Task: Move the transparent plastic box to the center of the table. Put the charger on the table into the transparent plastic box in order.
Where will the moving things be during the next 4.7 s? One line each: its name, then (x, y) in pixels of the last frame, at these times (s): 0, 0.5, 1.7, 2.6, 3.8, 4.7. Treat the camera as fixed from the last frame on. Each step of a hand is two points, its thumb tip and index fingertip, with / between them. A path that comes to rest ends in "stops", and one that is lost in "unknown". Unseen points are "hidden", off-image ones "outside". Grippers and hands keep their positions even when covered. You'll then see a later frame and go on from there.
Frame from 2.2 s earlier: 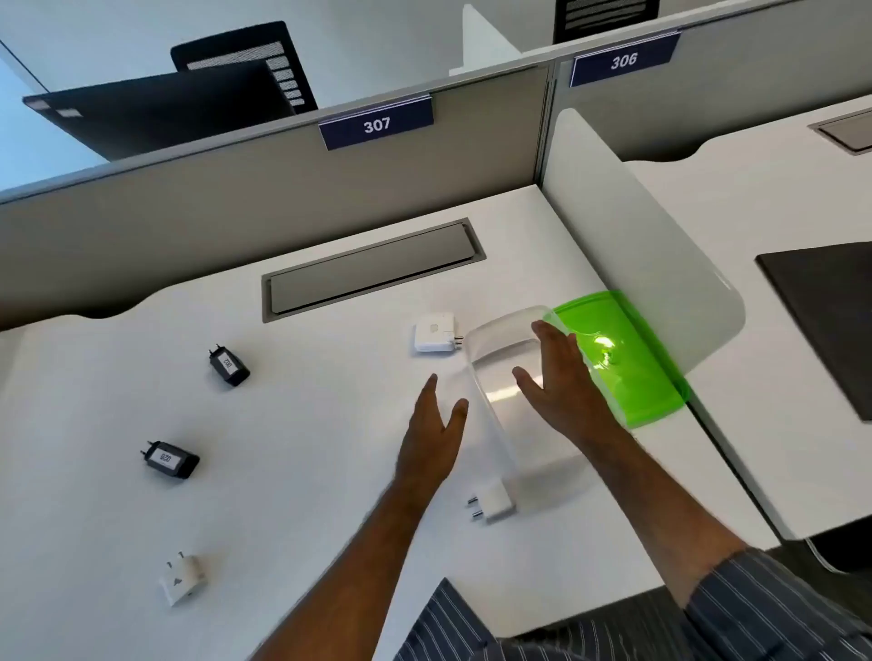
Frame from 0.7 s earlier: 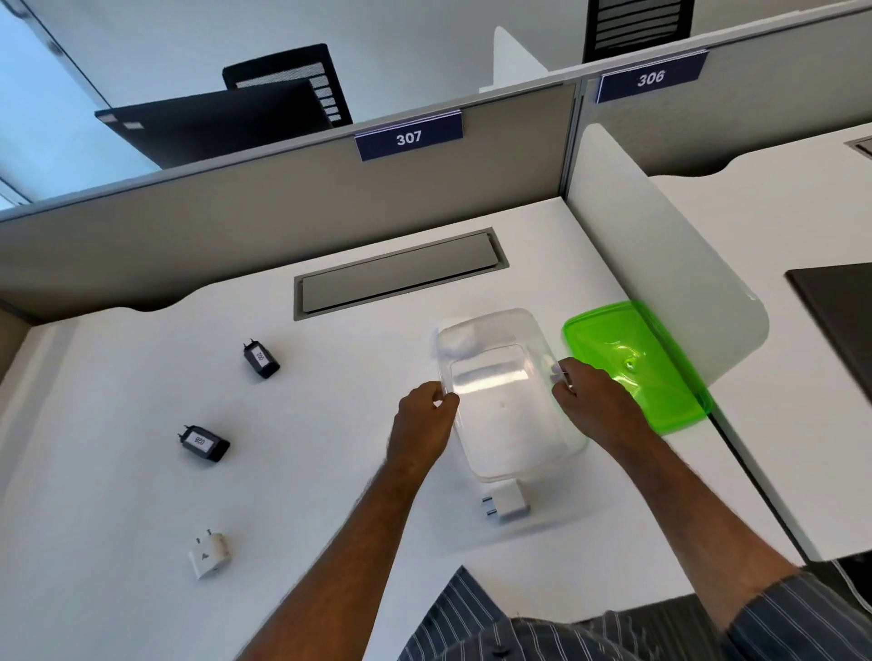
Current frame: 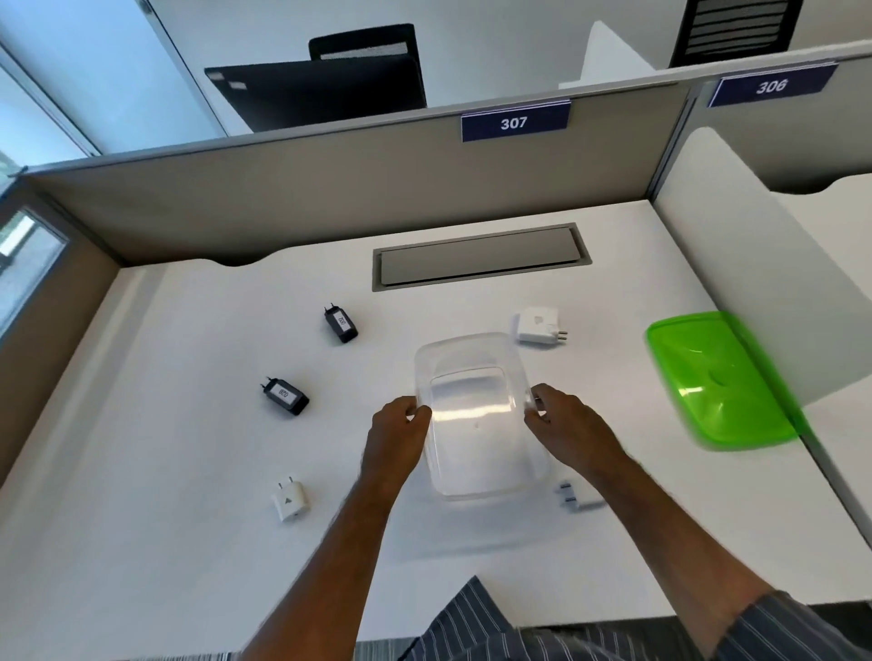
transparent plastic box: (480, 416) (421, 433) (413, 427) stops
small white charger with logo: (289, 500) (289, 500) (289, 500) (281, 505) (380, 449) (377, 490)
left hand: (424, 407)/(430, 415) (365, 424)/(375, 430) (274, 446)/(268, 427) (254, 488)/(236, 462) stops
right hand: (529, 409)/(535, 412) (466, 429)/(473, 429) (351, 446)/(353, 418) (299, 518)/(267, 488) (386, 470)/(371, 435) (382, 488)/(373, 477)

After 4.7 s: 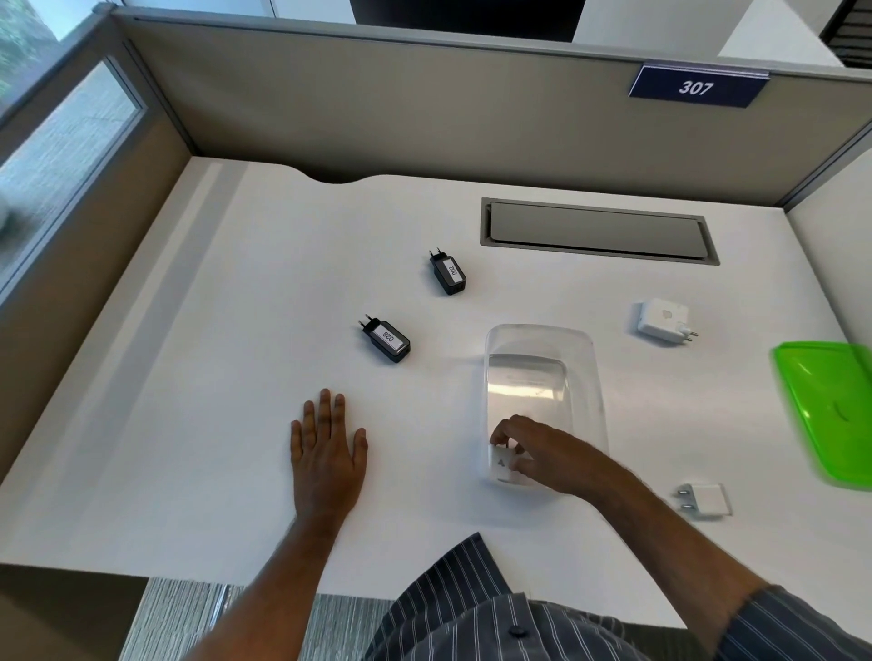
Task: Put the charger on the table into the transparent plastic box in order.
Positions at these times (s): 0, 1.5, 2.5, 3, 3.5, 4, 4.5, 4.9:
black charger labeled 026: (388, 339) (380, 335) (514, 387) (532, 434) (521, 451) (522, 458) stops
left hand: (356, 434)/(334, 400) (354, 432)/(331, 397) (357, 433)/(333, 400) (358, 433)/(335, 400) (356, 433)/(335, 401) (357, 434)/(336, 401) (366, 418)/(351, 383) (382, 376)/(361, 346)
right hand: (508, 461)/(499, 447) (387, 347)/(400, 331) (512, 409)/(525, 382) (535, 447)/(550, 426) (525, 451)/(543, 439) (525, 450)/(540, 444) (531, 402)/(531, 395) (510, 350)/(507, 346)

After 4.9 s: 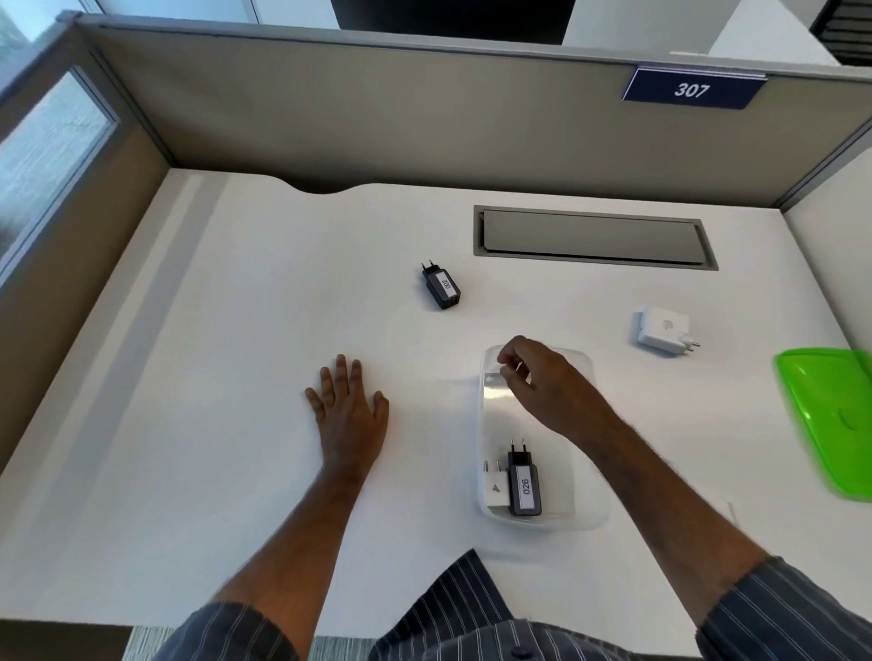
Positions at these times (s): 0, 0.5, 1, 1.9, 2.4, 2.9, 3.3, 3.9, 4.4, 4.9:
black charger labeled 002: (441, 286) (441, 286) (434, 282) (465, 299) (537, 390) (549, 437) (549, 471) (551, 486) stops
left hand: (376, 398)/(353, 366) (375, 391)/(352, 360) (373, 392)/(350, 360) (375, 393)/(351, 364) (373, 397)/(352, 362) (375, 417)/(356, 379) (376, 427)/(355, 389) (380, 437)/(357, 397) (412, 471)/(381, 431) (436, 490)/(401, 452)
right hand: (508, 372)/(505, 368) (460, 304)/(460, 297) (432, 301)/(443, 275) (459, 311)/(479, 265) (529, 405)/(528, 343) (554, 466)/(541, 445) (553, 486)/(540, 460) (568, 468)/(554, 459) (649, 458)/(651, 432) (716, 561)/(698, 506)

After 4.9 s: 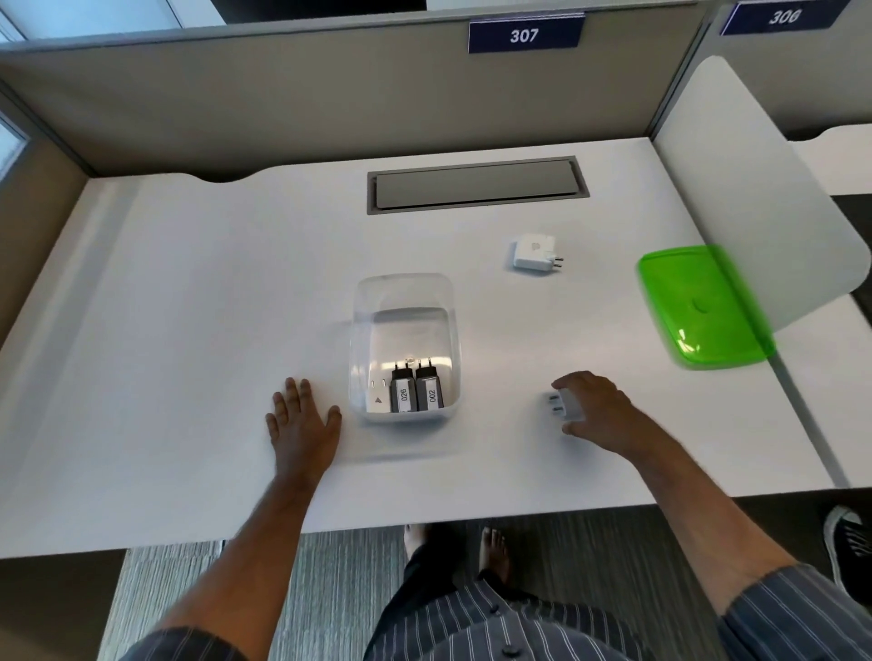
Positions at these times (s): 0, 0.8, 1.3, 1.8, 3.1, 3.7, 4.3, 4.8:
small plain white charger: (568, 405) (522, 341) (395, 328) (378, 348) (377, 361) stops
large white square charger: (535, 252) (535, 252) (535, 252) (535, 252) (535, 252) (532, 253) (520, 272) (506, 297)
right hand: (570, 431)/(557, 390) (517, 358)/(512, 325) (406, 338)/(386, 318) (397, 337)/(370, 346) (400, 314)/(385, 298) (531, 284)/(541, 253) (522, 304)/(528, 270) (497, 316)/(518, 292)

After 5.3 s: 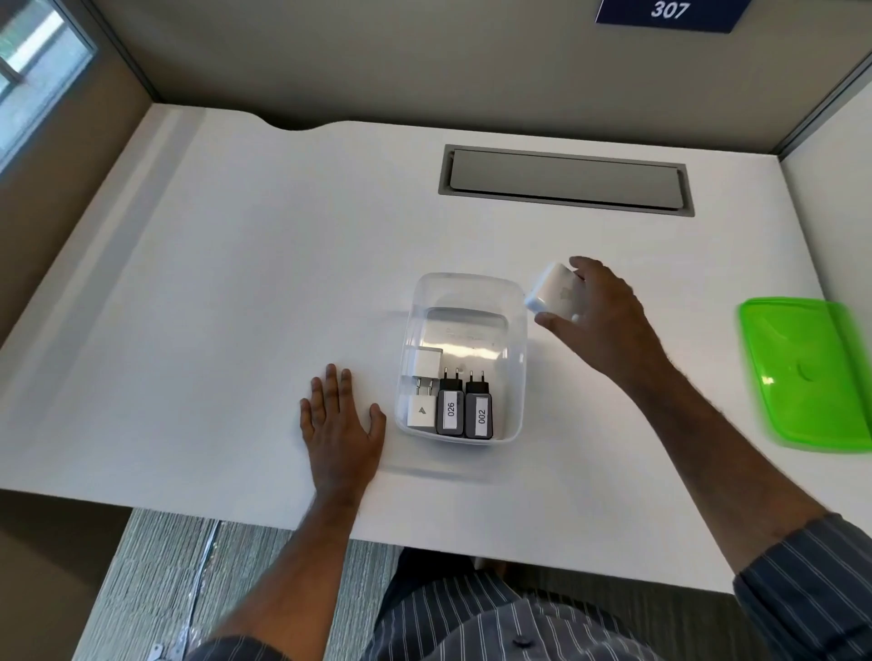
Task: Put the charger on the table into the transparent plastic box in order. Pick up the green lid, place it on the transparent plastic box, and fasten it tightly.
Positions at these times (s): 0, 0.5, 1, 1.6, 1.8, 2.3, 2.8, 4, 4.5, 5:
green plastic lid: (809, 372) (809, 372) (809, 372) (809, 372) (809, 372) (809, 372) (809, 372) (811, 371) (802, 364) (791, 345)
large white square charger: (556, 293) (460, 313) (465, 345) stops
left hand: (370, 410)/(340, 373) (370, 409)/(339, 372) (369, 409)/(339, 373) (369, 413)/(340, 378) (363, 408)/(346, 379) (379, 298)/(371, 276) (535, 315)/(523, 275) (800, 381)/(768, 362) (789, 374)/(776, 349) (753, 361)/(785, 325)
right hand: (539, 320)/(574, 267) (459, 347)/(466, 291) (470, 368)/(471, 330) (473, 333)/(478, 304) (492, 325)/(500, 292) (549, 352)/(578, 321) (661, 378)/(697, 346) (816, 447)/(843, 428) (812, 449)/(830, 422) (860, 396)/outside

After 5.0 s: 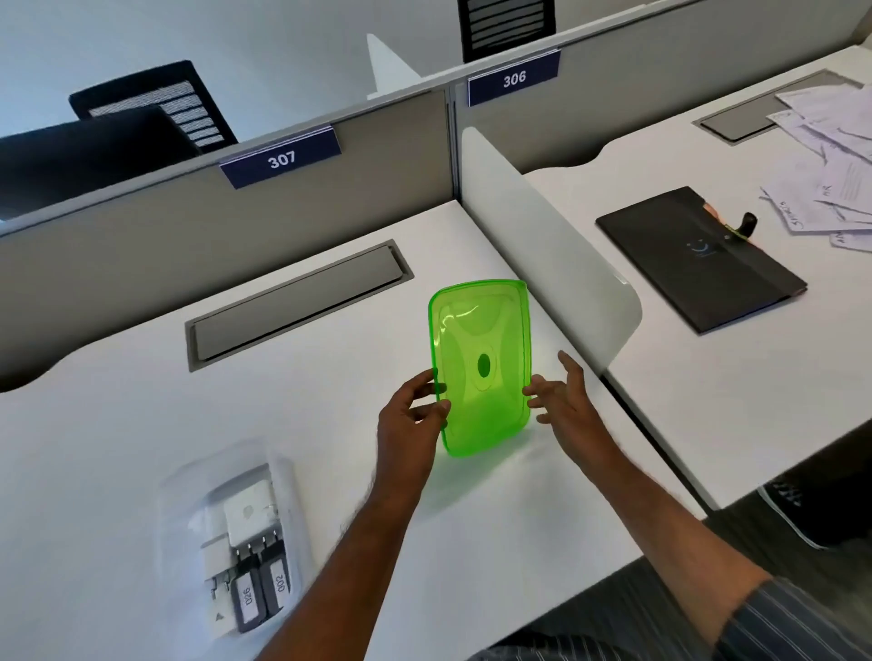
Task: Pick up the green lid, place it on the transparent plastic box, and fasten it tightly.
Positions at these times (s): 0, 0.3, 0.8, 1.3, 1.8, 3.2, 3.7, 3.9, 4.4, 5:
green plastic lid: (482, 365) (441, 379) (353, 458) (256, 518) (217, 543) (242, 540) (245, 540) (243, 539) (235, 540) (231, 541)
left hand: (443, 407)/(437, 372) (376, 425)/(373, 398) (253, 480)/(250, 462) (158, 548)/(146, 511) (128, 564)/(108, 547) (176, 503)/(158, 475) (178, 503)/(160, 476) (176, 521)/(153, 487) (163, 610)/(163, 603) (170, 645)/outside
right hand: (536, 383)/(550, 356) (516, 355)/(479, 372) (416, 401)/(380, 436) (279, 507)/(290, 463) (231, 524)/(234, 482) (180, 524)/(218, 449) (195, 522)/(222, 451) (197, 519)/(225, 451) stops

